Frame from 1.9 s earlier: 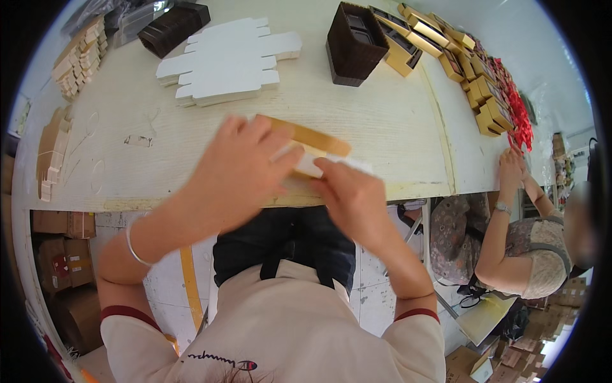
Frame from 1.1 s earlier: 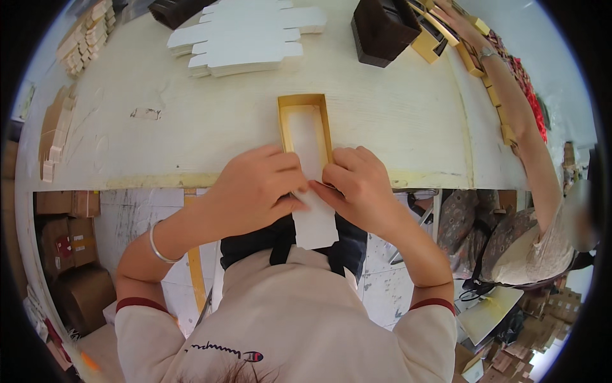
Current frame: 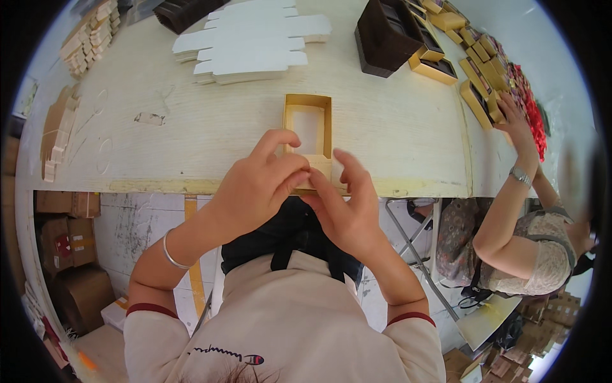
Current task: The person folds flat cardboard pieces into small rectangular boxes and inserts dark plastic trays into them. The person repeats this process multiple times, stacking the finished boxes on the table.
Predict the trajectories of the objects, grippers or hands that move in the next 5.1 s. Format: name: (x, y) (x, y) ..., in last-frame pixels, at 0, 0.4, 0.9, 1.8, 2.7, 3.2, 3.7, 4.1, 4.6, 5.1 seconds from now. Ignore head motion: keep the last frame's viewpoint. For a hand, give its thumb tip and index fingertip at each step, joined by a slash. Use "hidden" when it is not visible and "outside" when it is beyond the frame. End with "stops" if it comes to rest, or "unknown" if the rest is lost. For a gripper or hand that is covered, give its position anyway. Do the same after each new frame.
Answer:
gold and white cardboard box: (308, 142) (291, 143) (318, 146) (312, 149) (311, 157) (303, 173) (417, 133) (458, 81) hidden hidden
dark brown plastic tray: hidden (396, 20) (392, 22) (436, 28) (310, 153) (309, 158) (428, 121) (466, 72) hidden hidden
gold and white cardboard box: hidden hidden hidden hidden hidden hidden (252, 38) (252, 38) (250, 42) (317, 163)
left hand: (302, 176)/(301, 166) (298, 214)/(301, 184) (298, 181)/(312, 117) (286, 183)/(295, 113) (319, 197)/(322, 118) (305, 201)/(308, 127) (237, 168)/(238, 135) (233, 91)/(232, 64) (222, 80)/(225, 74) (275, 217)/(275, 211)
right hand: (315, 188)/(315, 170) (323, 193)/(318, 189) (406, 57)/(404, 44) (509, 68)/(492, 52) (341, 192)/(334, 166) (311, 203)/(324, 163) (432, 179)/(447, 135) (473, 104)/(478, 88) (353, 100)/(355, 69) (350, 215)/(348, 211)

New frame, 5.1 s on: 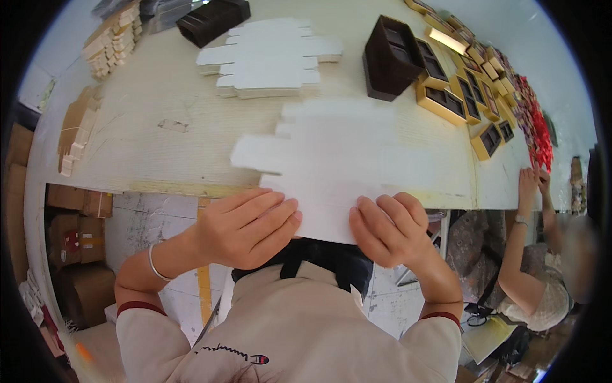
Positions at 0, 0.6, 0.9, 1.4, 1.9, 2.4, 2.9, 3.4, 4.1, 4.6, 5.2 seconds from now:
gold and white cardboard box: (330, 170) (325, 159) (328, 148) (322, 190) (320, 176) (327, 173) (327, 171) (332, 179) (339, 168) (342, 156) (349, 156)
left hand: (290, 218)/(290, 212) (305, 206)/(311, 194) (313, 174)/(316, 166) (289, 178)/(296, 172) (314, 154)/(321, 152) (310, 202)/(313, 173) (296, 223)/(310, 181) (286, 223)/(309, 201) (330, 215)/(322, 206) (326, 190)/(336, 168) (323, 206)/(319, 196)
right hand: (358, 220)/(357, 215) (351, 214)/(348, 193) (354, 187)/(347, 177) (355, 242)/(352, 206) (333, 191)/(338, 176) (335, 190)/(335, 185) (341, 193)/(341, 184) (318, 230)/(328, 212) (340, 226)/(339, 202) (343, 199)/(350, 189) (340, 219)/(336, 200)

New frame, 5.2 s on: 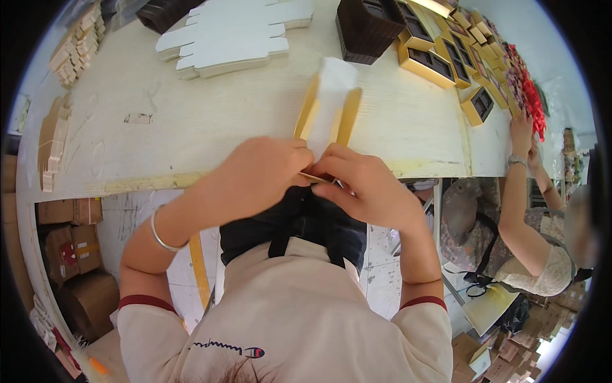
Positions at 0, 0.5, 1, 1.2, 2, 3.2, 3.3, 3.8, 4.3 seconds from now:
gold and white cardboard box: (327, 126) (307, 134) (306, 126) (306, 125) (306, 119) (327, 127) (324, 127) (322, 140) (321, 149)
dark brown plastic tray: hidden hidden hidden hidden (378, 3) (384, 3) (383, 3) (372, 118) (324, 139)
left hand: (304, 183)/(298, 173) (285, 184)/(297, 165) (299, 173)/(298, 164) (305, 172)/(306, 164) (297, 151)/(300, 130) (304, 155)/(299, 102) (300, 154)/(296, 101) (298, 160)/(295, 100) (294, 165)/(305, 101)
right hand: (324, 196)/(317, 176) (334, 204)/(324, 175) (317, 173)/(322, 161) (320, 173)/(323, 166) (317, 156)/(326, 136) (393, 39)/(392, 34) (392, 42)/(395, 37) (442, 114)/(432, 130) (373, 164)/(350, 125)

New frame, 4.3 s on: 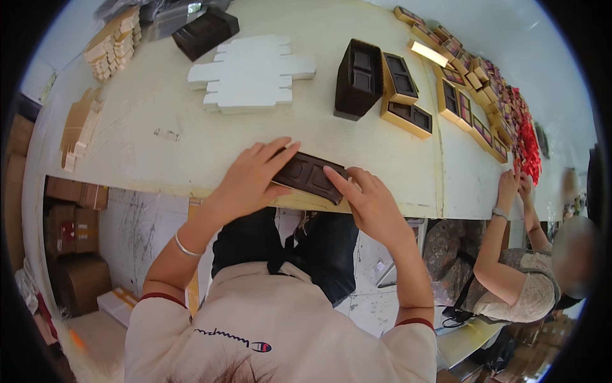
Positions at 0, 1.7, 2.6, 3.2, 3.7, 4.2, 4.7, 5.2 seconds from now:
gold and white cardboard box: (308, 182) (289, 173) (464, 73) (467, 96) stops
dark brown plastic tray: (309, 175) (290, 169) (465, 67) (470, 93) stops
gold and white cardboard box: hidden (256, 72) (256, 72) (253, 65) (245, 63) (322, 175) (312, 168) (311, 167)
left hand: (285, 192)/(298, 143) (292, 200)/(309, 152) (257, 111)/(254, 85) (241, 100)/(240, 97) (231, 90)/(237, 85) (297, 221)/(302, 216) (299, 218)/(306, 201) (301, 209)/(301, 180)
right hand: (348, 198)/(330, 166) (315, 183)/(319, 167) (473, 91)/(485, 73) (350, 189)/(353, 175) (327, 186)/(334, 174) (329, 233)/(337, 222) (328, 216)/(329, 202) (319, 209)/(315, 192)

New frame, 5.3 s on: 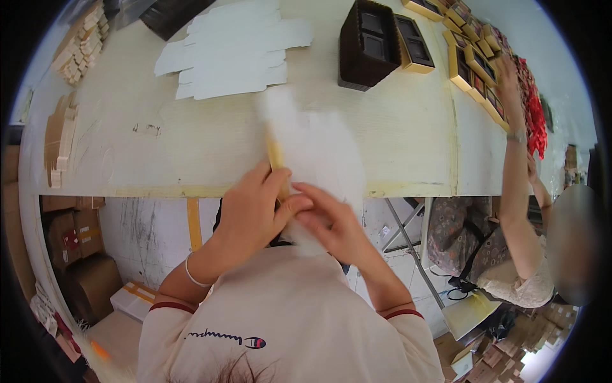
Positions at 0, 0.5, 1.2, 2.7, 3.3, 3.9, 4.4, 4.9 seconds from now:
gold and white cardboard box: (311, 168) (307, 166) (312, 163) (313, 151) (318, 141) (327, 160) (326, 148) (315, 155)
left hand: (296, 198)/(291, 171) (299, 138)/(317, 126) (292, 178)/(304, 160) (309, 198)/(305, 194) (313, 187)/(313, 168) (295, 193)/(295, 185) (299, 188)/(312, 168) (299, 200)/(304, 179)
right hand: (307, 216)/(300, 188) (327, 200)/(327, 187) (317, 175)/(314, 170) (333, 218)/(320, 192) (320, 191)/(323, 174) (346, 185)/(346, 172) (314, 189)/(312, 182) (337, 197)/(335, 187)

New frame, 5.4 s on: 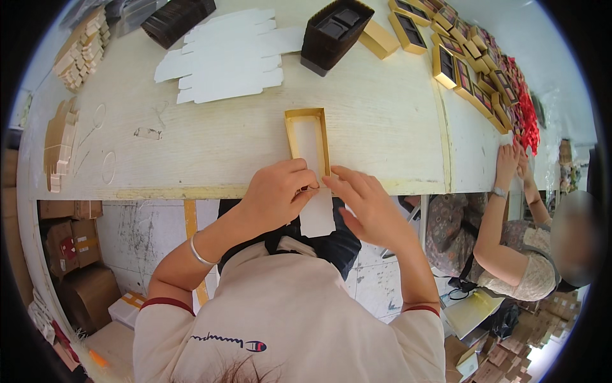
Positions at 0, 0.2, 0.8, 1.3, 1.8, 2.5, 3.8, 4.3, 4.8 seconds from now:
gold and white cardboard box: (309, 151) (316, 153) (314, 150) (297, 168) (304, 154) (304, 156) (289, 162) (282, 165) (285, 156)
dark brown plastic tray: hidden hidden hidden (342, 20) (347, 18) (335, 140) (289, 159) (283, 162) (286, 151)
left hand: (313, 191)/(310, 189) (315, 192)/(317, 179) (311, 193)/(309, 185) (286, 183)/(314, 141) (282, 187)/(283, 133) (287, 183)/(293, 123) (285, 186)/(303, 134) (275, 192)/(298, 134) (290, 185)/(297, 130)
right hand: (340, 205)/(330, 184) (332, 198)/(329, 186) (322, 195)/(319, 183) (341, 191)/(324, 190) (337, 47)/(347, 46) (387, 138)/(369, 139) (334, 168)/(309, 155) (312, 195)/(299, 161) (305, 181)/(299, 168)

